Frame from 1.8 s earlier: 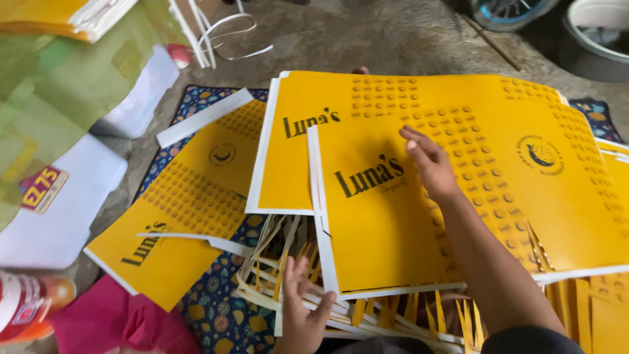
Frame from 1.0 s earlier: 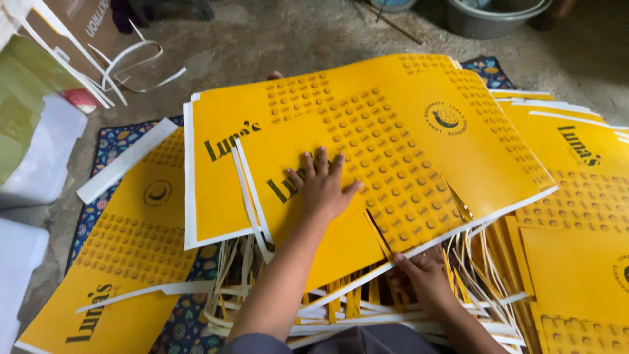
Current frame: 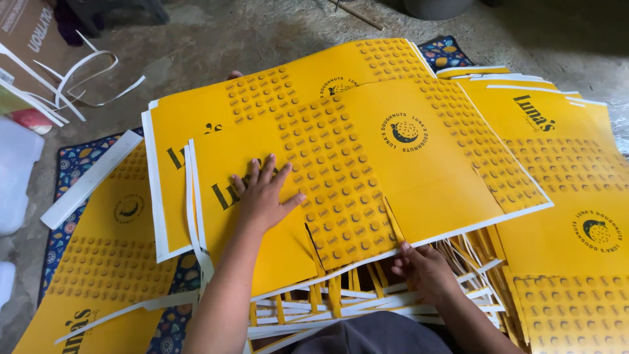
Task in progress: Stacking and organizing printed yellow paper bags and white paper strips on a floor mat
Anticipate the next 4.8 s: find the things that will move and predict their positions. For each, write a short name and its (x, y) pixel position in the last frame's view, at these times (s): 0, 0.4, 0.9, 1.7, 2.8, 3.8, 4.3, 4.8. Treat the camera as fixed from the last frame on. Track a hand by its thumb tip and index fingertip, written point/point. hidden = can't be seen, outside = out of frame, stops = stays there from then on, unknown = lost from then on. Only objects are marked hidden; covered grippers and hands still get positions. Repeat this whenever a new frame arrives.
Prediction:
yellow printed paper bag sheet: (364, 175) (360, 174) (331, 192) (276, 204) (274, 195) (272, 188) stops
long white paper trim strip: (403, 250) (419, 269) (461, 265) (433, 298) (459, 275) (452, 213) (439, 208) (454, 199)
left hand: (304, 194)/(291, 163) (303, 192)/(290, 162) (259, 193)/(256, 178) (378, 185)/(363, 150) (371, 189)/(362, 156) stops
right hand: (405, 245)/(401, 248) (410, 271)/(408, 276) (490, 254)/(478, 260) (476, 281)/(468, 288) (484, 224)/(456, 236) (494, 173)/(451, 185) (451, 188)/(456, 193) (469, 166)/(470, 160)

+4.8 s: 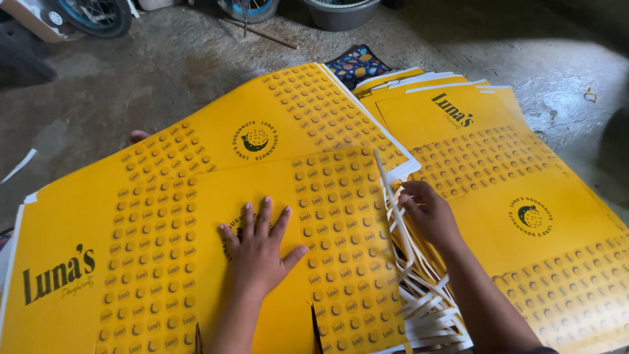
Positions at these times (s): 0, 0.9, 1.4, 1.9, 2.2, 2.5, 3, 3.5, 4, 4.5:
yellow printed paper bag sheet: (197, 267) (197, 276) (199, 275) (197, 270) (221, 262) (357, 207) (543, 226) (429, 226) stops
yellow printed paper bag sheet: (216, 149) (216, 149) (216, 149) (216, 149) (216, 149) (216, 149) (216, 149) (216, 149) (233, 192) (219, 183)
long white paper trim strip: (398, 226) (490, 344) (455, 348) outside outside outside outside outside hidden hidden
left hand: (306, 246)/(287, 207) (298, 226)/(278, 191) (288, 205)/(261, 178) (288, 206)/(261, 179) (323, 232)/(306, 195) (372, 252)/(373, 214) (352, 266)/(353, 236) (244, 286)/(223, 257) (190, 328)/(173, 308) (145, 319)/(141, 306)
right hand: (401, 197)/(403, 189) (449, 233)/(447, 206) (396, 306)/(393, 302) (477, 239)/(471, 227) (406, 248)/(404, 242) (513, 270)/(511, 268) (578, 346)/(575, 344) (558, 306)/(601, 304) (311, 263)/(297, 253) (272, 225)/(265, 226)

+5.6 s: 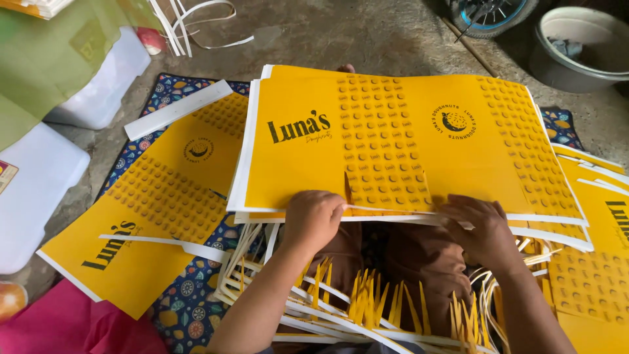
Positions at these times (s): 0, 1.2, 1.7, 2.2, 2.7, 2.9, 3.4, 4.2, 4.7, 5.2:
yellow printed paper bag sheet: (413, 146) (424, 137) (470, 200) (473, 189) (482, 193) (484, 193) (484, 181) (483, 176) stops
yellow printed paper bag sheet: (403, 202) (427, 207) (409, 105) (422, 93) stops
left hand: (342, 204)/(344, 208) (372, 185)/(375, 184) (395, 308)/(397, 294) (304, 244)/(291, 213) (306, 171)/(290, 149) (304, 143)/(287, 128) (300, 137)/(293, 122) (276, 135)/(284, 137) (312, 178)/(298, 159) (305, 192)/(284, 170)
right hand: (447, 223)/(441, 208) (519, 187)/(515, 168) (534, 282)/(533, 268) (523, 279)/(524, 235) (404, 197)/(409, 165) (406, 200)/(410, 169) (403, 194)/(407, 163) (394, 182)/(401, 155) (393, 177)/(401, 152) (391, 176)/(402, 152)

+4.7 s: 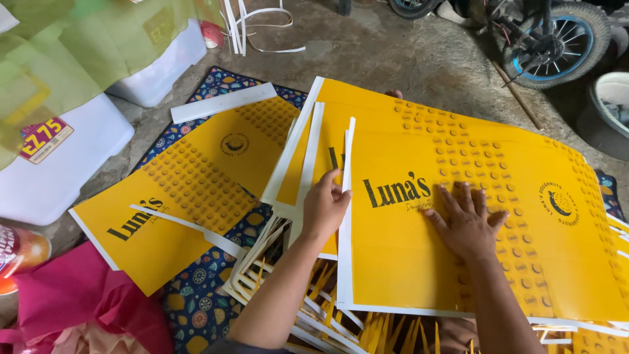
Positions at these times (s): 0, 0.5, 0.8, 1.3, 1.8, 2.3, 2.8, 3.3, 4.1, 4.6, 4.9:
yellow printed paper bag sheet: (516, 226) (522, 226) (522, 228) (523, 227) (523, 228) (525, 226) (512, 228) (508, 243) (513, 249) (451, 242) (420, 235)
long white paper trim strip: (345, 236) (344, 242) (343, 252) (337, 273) (341, 281) (345, 306) (329, 306) (436, 310) outside outside outside
left hand: (349, 194)/(338, 173) (340, 207)/(322, 181) (342, 241)/(334, 209) (324, 242)/(315, 222) (344, 282)/(322, 244) (342, 302)/(325, 261) (312, 304)/(296, 262) (352, 272)/(348, 236) (476, 232)/(467, 197) (427, 230)/(424, 198) (381, 215)/(381, 201)
right hand: (428, 209)/(440, 185) (427, 207)/(440, 186) (428, 207)/(441, 186) (427, 204)/(441, 185) (427, 202)/(442, 182) (428, 200)/(443, 180) (425, 207)/(429, 188) (483, 335)/(444, 323) outside outside outside

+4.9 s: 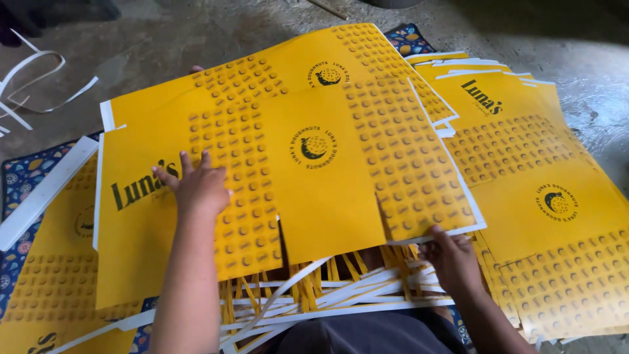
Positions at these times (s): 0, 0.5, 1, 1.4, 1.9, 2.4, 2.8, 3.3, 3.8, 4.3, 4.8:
yellow printed paper bag sheet: (273, 182) (260, 182) (253, 182) (252, 184) (253, 185) (250, 190) (250, 193) (252, 193) (252, 191) (253, 193) (258, 189)
long white paper trim strip: (423, 239) (421, 267) (461, 233) (457, 237) (458, 230) (443, 212) (457, 217) (437, 160) (435, 146) (444, 134) (452, 183)
left hand: (230, 191)/(225, 178) (302, 163)/(279, 137) (302, 168)/(278, 139) (305, 170)/(284, 140) (304, 169)/(283, 143) (304, 169)/(283, 143) (305, 171)/(284, 145) (303, 174)/(286, 142) (303, 175)/(286, 142) (303, 178)/(287, 144) (304, 181)/(291, 145)
right hand: (433, 228)/(428, 233) (439, 255)/(427, 252) (473, 230)/(459, 249) (468, 243)/(458, 251) (461, 236)/(460, 240) (438, 196)/(434, 206) (444, 175)/(439, 182) (438, 153)/(436, 161) (430, 104)/(428, 121) (450, 130)/(447, 131) (464, 150)/(467, 142)

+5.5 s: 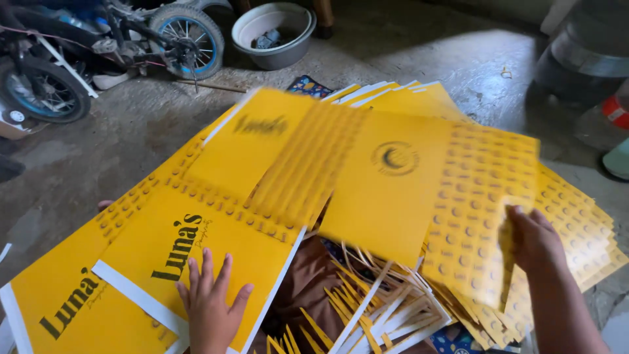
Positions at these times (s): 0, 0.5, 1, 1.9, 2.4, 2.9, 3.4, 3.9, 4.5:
yellow printed paper bag sheet: (354, 177) (466, 179) (287, 159) stops
yellow printed paper bag sheet: (231, 218) (246, 180) (244, 186) (251, 188) (260, 183) (248, 183) (243, 181) (238, 181) (238, 183)
left hand: (250, 287)/(230, 257) (259, 284)/(241, 256) (274, 321)/(242, 281) (152, 338)/(132, 326) (111, 293)/(91, 288) (81, 308)/(65, 296) (77, 317)/(47, 307) (93, 305)/(78, 287) (62, 305)/(85, 310)
right hand: (511, 207)/(518, 217) (556, 262)/(560, 267) (495, 235)/(536, 217) (238, 252)/(227, 232) (226, 254)/(210, 229) (202, 258)/(190, 233) (206, 254)/(193, 229) (209, 256)/(191, 233) (208, 258)/(188, 235)

